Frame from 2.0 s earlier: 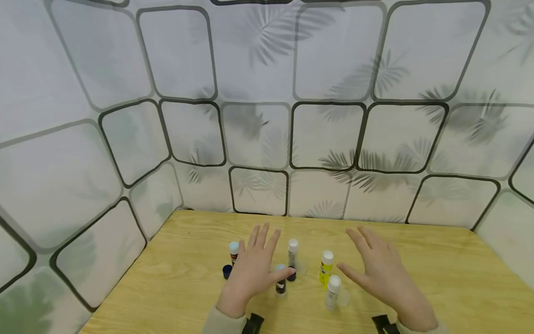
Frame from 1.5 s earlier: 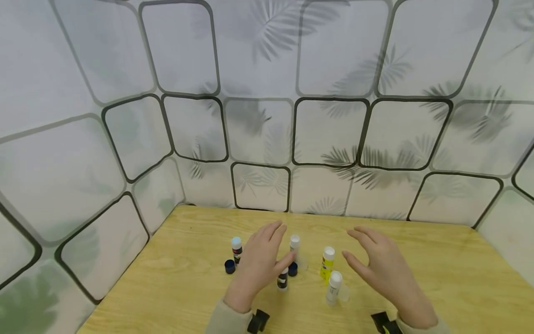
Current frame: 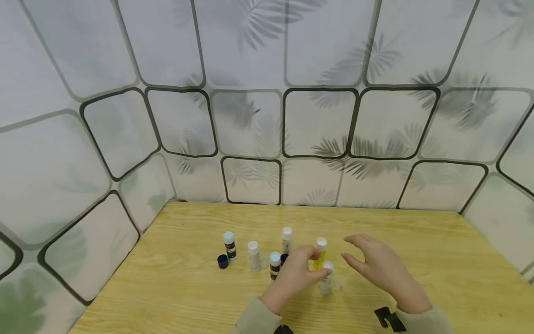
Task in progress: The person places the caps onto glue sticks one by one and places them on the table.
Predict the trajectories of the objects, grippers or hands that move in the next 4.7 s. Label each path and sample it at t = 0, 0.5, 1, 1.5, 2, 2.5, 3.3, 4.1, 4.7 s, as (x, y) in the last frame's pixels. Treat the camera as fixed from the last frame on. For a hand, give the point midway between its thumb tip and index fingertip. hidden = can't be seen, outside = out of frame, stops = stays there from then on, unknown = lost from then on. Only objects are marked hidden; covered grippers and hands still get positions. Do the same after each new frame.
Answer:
white glue stick: (326, 279) (326, 279) (326, 277) (322, 268) (303, 246) (294, 242) (293, 250) (299, 258) (302, 261)
left hand: (327, 262) (331, 273) (329, 277) (326, 268) (307, 247) (297, 240) (294, 251) (298, 258) (301, 261)
right hand: (342, 247) (341, 248) (342, 248) (342, 248) (340, 250) (337, 252) (331, 269) (335, 279) (334, 286)

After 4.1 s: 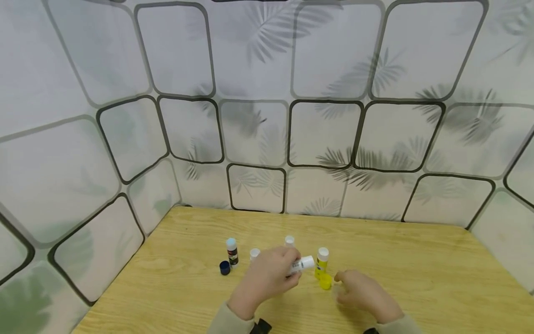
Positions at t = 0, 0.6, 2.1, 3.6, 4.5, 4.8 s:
translucent cap: (339, 291) (339, 292) (345, 280) (319, 259) stops
right hand: (337, 289) (336, 297) (340, 284) (314, 263) (315, 261) (314, 258)

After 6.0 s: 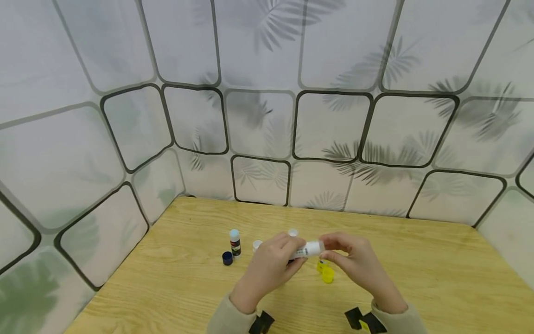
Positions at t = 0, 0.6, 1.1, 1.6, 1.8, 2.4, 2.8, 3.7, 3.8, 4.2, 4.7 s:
white glue stick: (306, 250) (309, 251) (314, 251) (320, 248) (334, 244) (383, 236) (383, 240) (381, 255) stops
translucent cap: (320, 247) (321, 242) (321, 240) (328, 239) (345, 233) (397, 226) (391, 231) (387, 243) stops
right hand: (319, 246) (319, 241) (315, 241) (322, 239) (338, 234) (388, 225) (386, 229) (382, 242) stops

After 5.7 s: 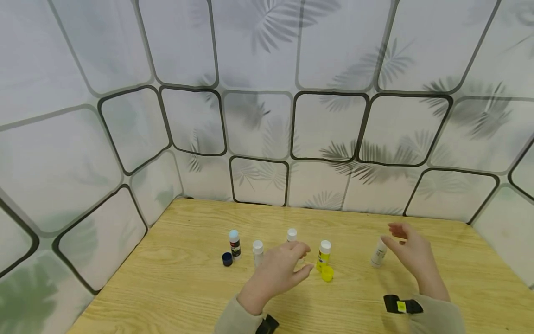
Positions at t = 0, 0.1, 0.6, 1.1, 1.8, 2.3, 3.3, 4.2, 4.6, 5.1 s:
yellow glue stick: (324, 255) (324, 255) (324, 255) (324, 255) (324, 255) (324, 255) (327, 255) (325, 251) (324, 245) (312, 246)
left hand: (312, 259) (311, 259) (310, 259) (310, 259) (316, 246) (329, 236) (328, 251) (325, 248) (324, 246) (313, 247)
right hand: (384, 228) (383, 227) (361, 232) (352, 249) (350, 251) (349, 251) (346, 254) (345, 254) (347, 253) (337, 244)

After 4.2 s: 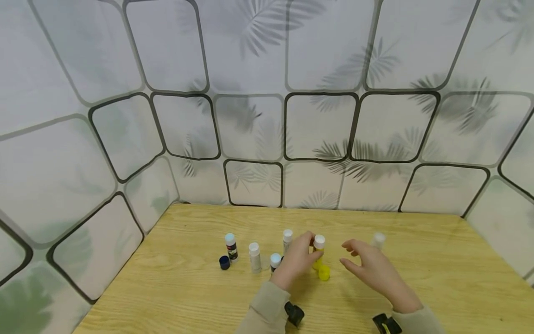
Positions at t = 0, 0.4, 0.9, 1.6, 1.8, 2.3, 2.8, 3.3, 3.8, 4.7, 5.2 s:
yellow glue stick: (318, 250) (315, 244) (303, 246) (299, 246) (300, 246) (299, 246) (299, 245) (300, 247) stops
yellow cap: (324, 273) (324, 273) (324, 273) (324, 273) (324, 273) (323, 272) (323, 272) (321, 266) (319, 253) (319, 244) (318, 245)
left hand: (321, 247) (319, 245) (307, 246) (301, 245) (301, 246) (300, 245) (300, 246) (300, 246) (303, 251) stops
right hand: (340, 252) (341, 251) (331, 242) (316, 243) (317, 250) (320, 272) (323, 276) (319, 267) (315, 253) (318, 245) (319, 245)

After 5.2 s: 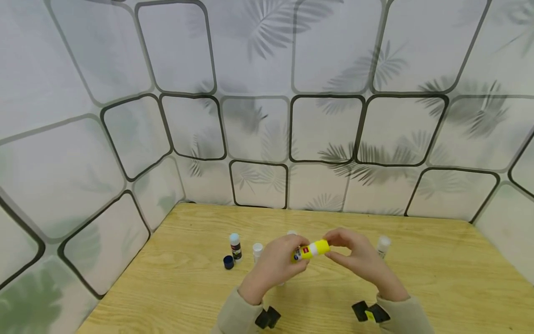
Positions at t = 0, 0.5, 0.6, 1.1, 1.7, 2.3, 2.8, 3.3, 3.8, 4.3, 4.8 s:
yellow glue stick: (305, 252) (305, 251) (305, 251) (306, 252) (307, 252) (307, 251) (307, 251) (305, 248) (302, 243) (304, 243) (312, 242)
yellow cap: (322, 247) (319, 247) (319, 247) (318, 248) (318, 247) (319, 247) (318, 247) (314, 242) (307, 234) (308, 234) (318, 231)
right hand: (323, 246) (320, 248) (320, 247) (319, 248) (319, 247) (320, 246) (319, 245) (314, 241) (306, 233) (304, 237) (315, 234)

